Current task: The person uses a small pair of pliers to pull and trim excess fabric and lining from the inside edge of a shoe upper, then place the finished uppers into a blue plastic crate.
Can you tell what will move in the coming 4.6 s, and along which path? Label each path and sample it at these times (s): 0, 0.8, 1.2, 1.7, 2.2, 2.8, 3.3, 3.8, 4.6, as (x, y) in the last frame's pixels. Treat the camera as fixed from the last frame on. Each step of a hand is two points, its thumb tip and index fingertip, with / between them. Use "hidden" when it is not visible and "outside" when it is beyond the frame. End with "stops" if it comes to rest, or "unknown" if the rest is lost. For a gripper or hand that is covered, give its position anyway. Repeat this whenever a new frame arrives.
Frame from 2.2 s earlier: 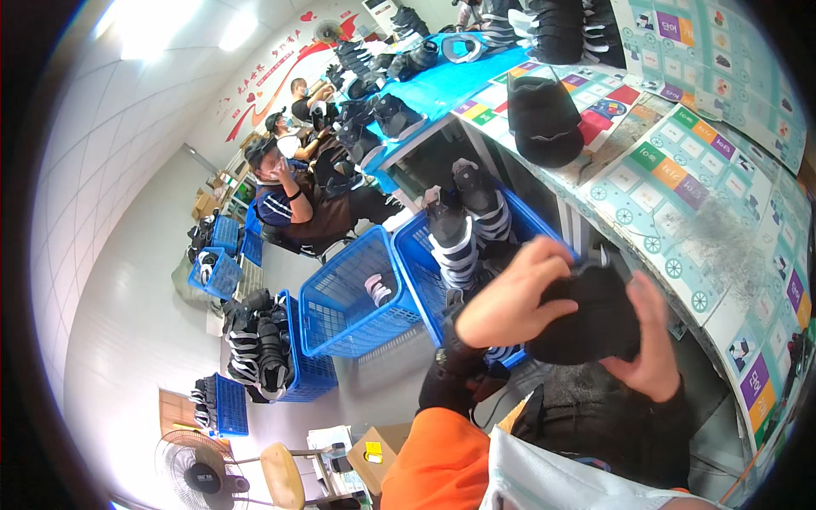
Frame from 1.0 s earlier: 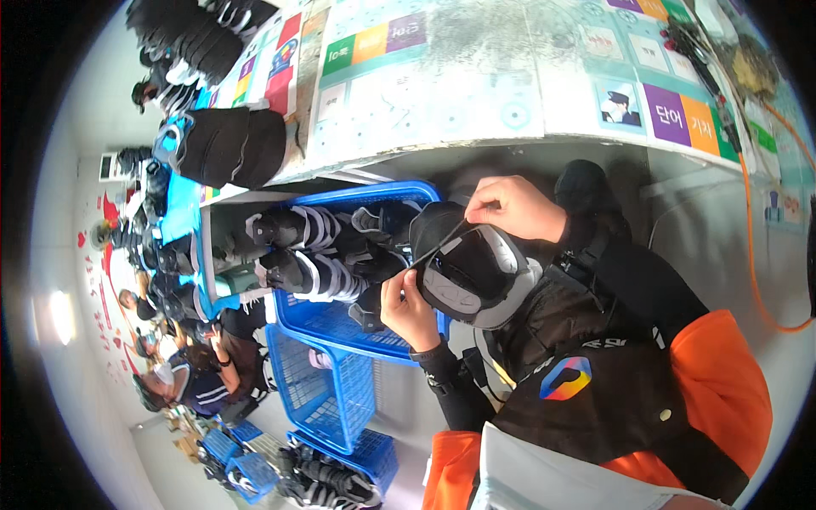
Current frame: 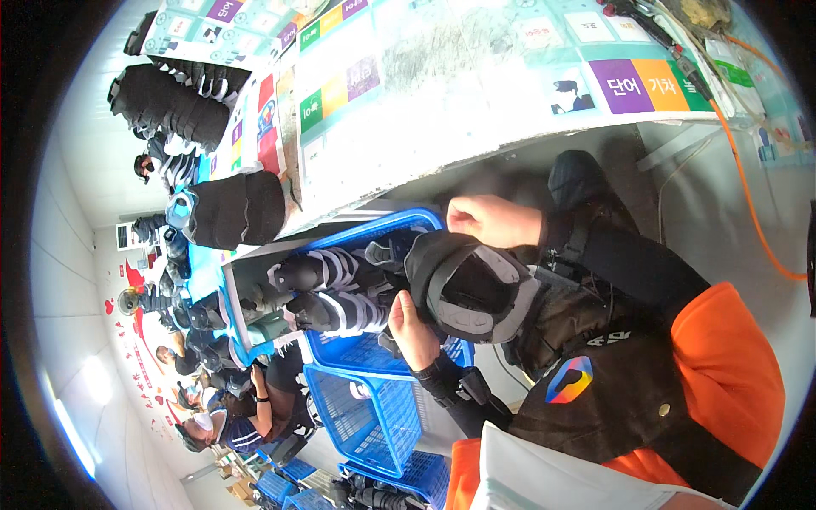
black shoe upper with grey lining: (469, 288) (407, 160) outside outside outside (454, 0) outside (451, 1) (453, 2)
red-handled metal tool with hoses: (654, 25) (654, 25) (654, 25) (654, 25) outside (602, 28) (612, 22) (597, 35) (610, 24)
left hand: (398, 293)/(412, 285) (280, 133)/(278, 101) outside outside outside outside outside outside outside
right hand: (452, 238)/(450, 228) (497, 69)/(490, 65) (529, 68)/(513, 98) (557, 70)/(556, 90) (630, 17)/(633, 16) (618, 47)/(606, 34) (621, 44)/(618, 37) (620, 60)/(604, 50) (620, 57)/(604, 43)

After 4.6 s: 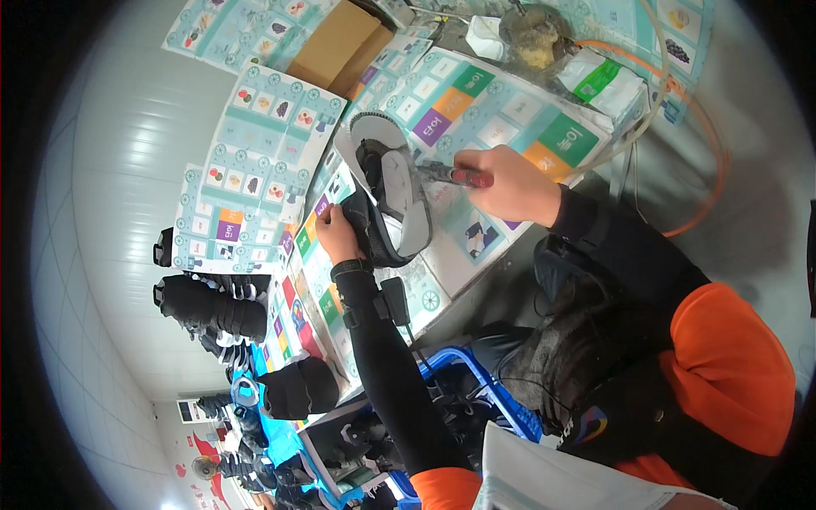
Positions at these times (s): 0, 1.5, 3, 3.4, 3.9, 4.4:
black shoe upper with grey lining: (381, 191) (379, 200) (386, 250) (387, 255) (380, 245) (389, 243)
red-handled metal tool with hoses: (459, 176) (450, 192) (436, 222) (435, 220) (452, 200) (448, 203)
left hand: (336, 203)/(336, 205) (337, 215)/(329, 205) (333, 253)/(331, 235) (320, 246)/(329, 241) (313, 222)/(329, 214) (333, 213)/(346, 216)
right hand: (479, 195)/(467, 190) (473, 202)/(463, 194) (457, 224)/(443, 222) (458, 229)/(447, 229) (473, 223)/(466, 212) (467, 221)/(459, 219)

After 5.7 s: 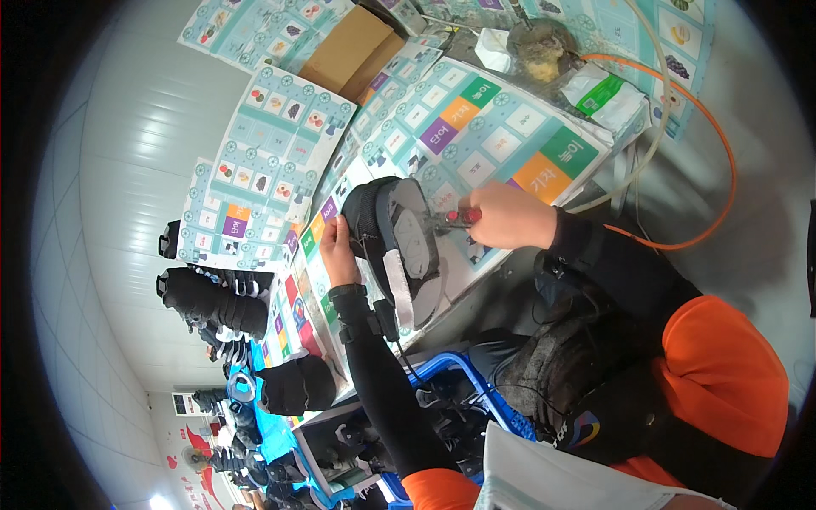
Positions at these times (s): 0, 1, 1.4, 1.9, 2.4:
black shoe upper with grey lining: (393, 249) (390, 247) (369, 218) stops
red-handled metal tool with hoses: (455, 219) (529, 173) (482, 197) (465, 206) (469, 215)
left hand: (338, 215)/(351, 226) (332, 246)/(321, 252) (403, 182)/(395, 177) (416, 178)/(404, 174) (416, 180)/(404, 173)
right hand: (476, 225)/(475, 223) (524, 198)/(517, 183) (507, 211)/(491, 198) (485, 223)/(486, 217) (487, 226)/(489, 217)

